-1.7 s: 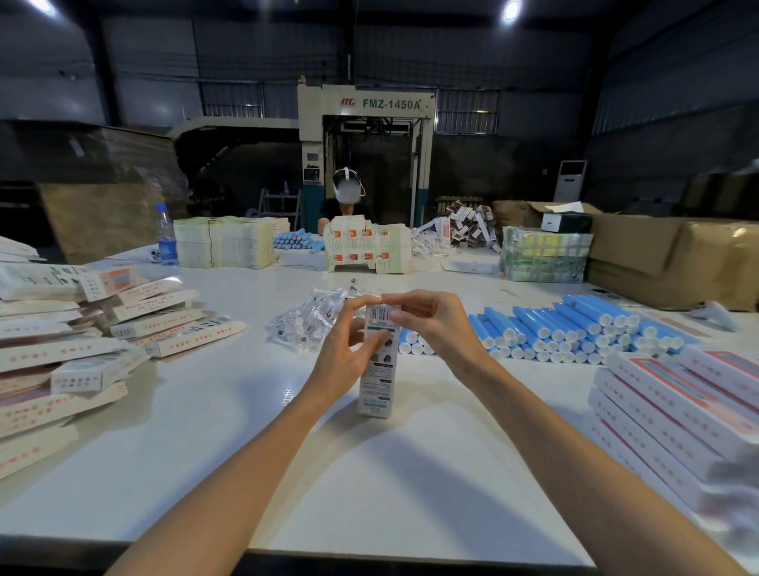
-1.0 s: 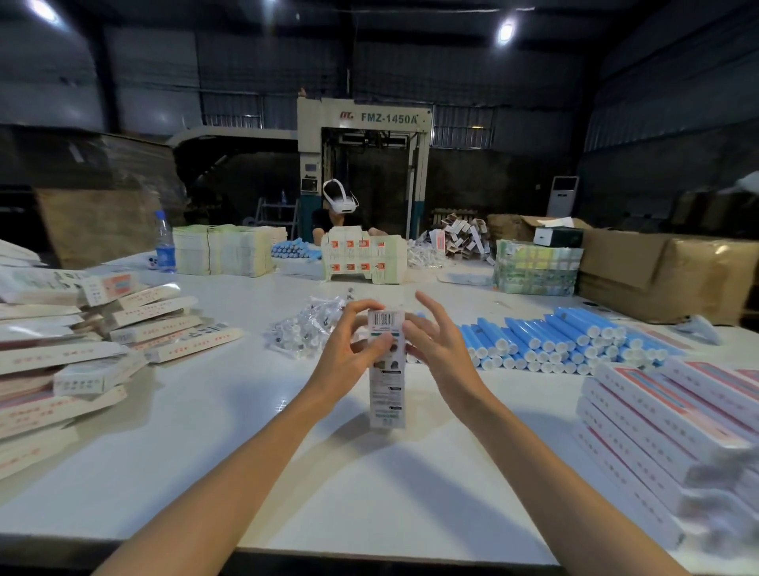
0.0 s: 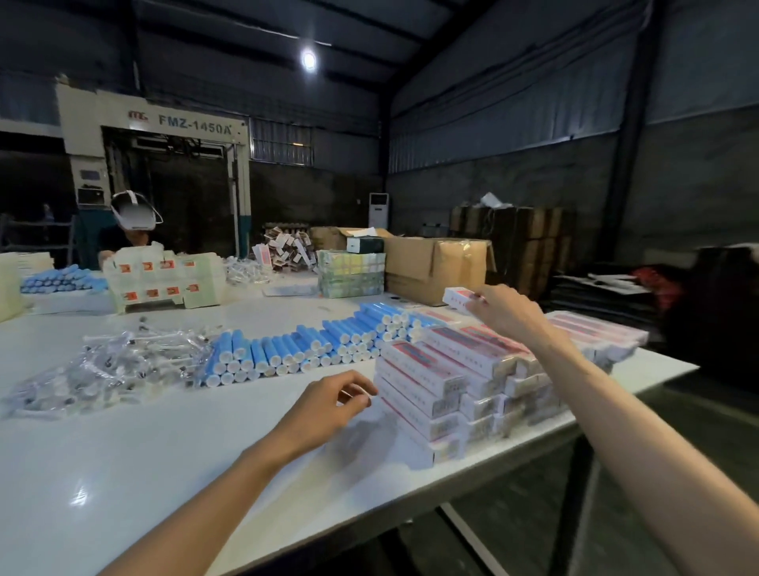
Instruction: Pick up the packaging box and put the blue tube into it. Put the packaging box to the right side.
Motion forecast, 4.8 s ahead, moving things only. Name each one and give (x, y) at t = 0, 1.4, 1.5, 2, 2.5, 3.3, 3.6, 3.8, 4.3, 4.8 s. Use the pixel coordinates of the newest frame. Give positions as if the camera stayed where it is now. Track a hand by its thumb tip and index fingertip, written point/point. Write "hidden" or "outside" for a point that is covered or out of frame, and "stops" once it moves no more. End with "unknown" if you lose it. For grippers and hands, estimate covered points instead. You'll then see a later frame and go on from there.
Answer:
white printed packaging box: outside outside outside outside (83, 370) (161, 383) (155, 374) (156, 378) (173, 383) (139, 380)
blue tube with white cap: hidden hidden hidden hidden hidden hidden (234, 333) (258, 293) (206, 294) hidden
left hand: (366, 397)/(374, 394) (51, 418)/(58, 405) outside outside (119, 380)/(74, 359) (165, 378)/(170, 376) (170, 369)/(164, 365) (177, 373)/(165, 366) (191, 374)/(180, 367) (156, 369)/(145, 360)
right hand: (470, 300)/(475, 300) (183, 393)/(165, 397) (190, 401)/(170, 404) (183, 405)/(163, 407) (208, 381)/(189, 379) (239, 340)/(238, 337) (242, 340)/(254, 329) (247, 312)/(272, 266) (195, 302)/(222, 240) (186, 320)/(184, 315)

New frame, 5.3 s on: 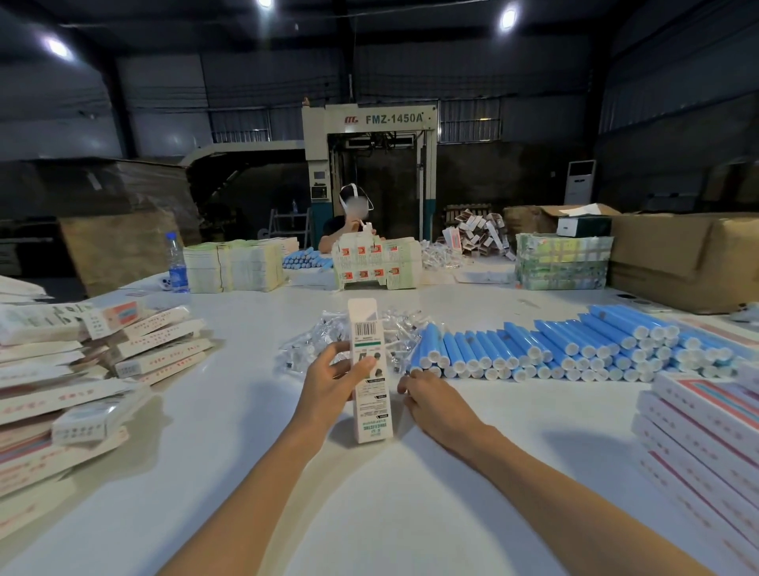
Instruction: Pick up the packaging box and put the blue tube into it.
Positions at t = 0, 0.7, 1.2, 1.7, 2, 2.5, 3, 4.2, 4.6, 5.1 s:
white printed packaging box: (370, 375) (384, 382) (383, 381) (393, 385) (396, 394) (394, 395) stops
left hand: (372, 359)/(362, 349) (390, 365)/(379, 355) (390, 364)/(378, 356) (395, 364)/(363, 318) (403, 365)/(385, 320) (400, 370)/(385, 328) (400, 371)/(385, 328) (406, 370)/(373, 324) (399, 370)/(379, 326) (396, 369)/(381, 329)
right hand: (408, 394)/(405, 394) (412, 282)/(405, 276) (385, 317)/(379, 318) (399, 350)/(403, 318) (404, 353)/(400, 329) (410, 317)/(418, 315) (410, 321)/(409, 318) (405, 327)/(400, 327) (405, 346)/(398, 331) (405, 344)/(394, 334)

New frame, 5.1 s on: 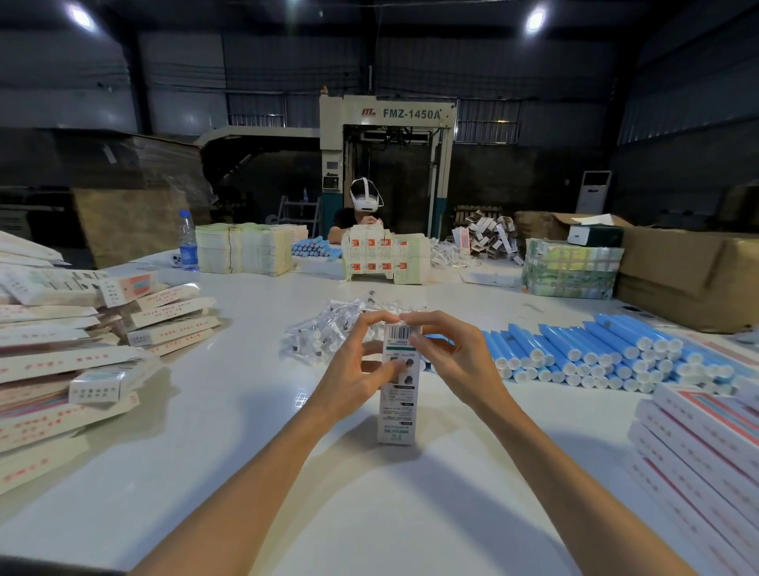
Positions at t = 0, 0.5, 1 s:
white printed packaging box: (398, 384) (401, 378) (555, 386)
left hand: (403, 358)/(391, 318) (405, 352)/(390, 307) (481, 364)/(479, 341)
right hand: (414, 334)/(404, 324) (418, 337)/(421, 306) (555, 352)/(543, 330)

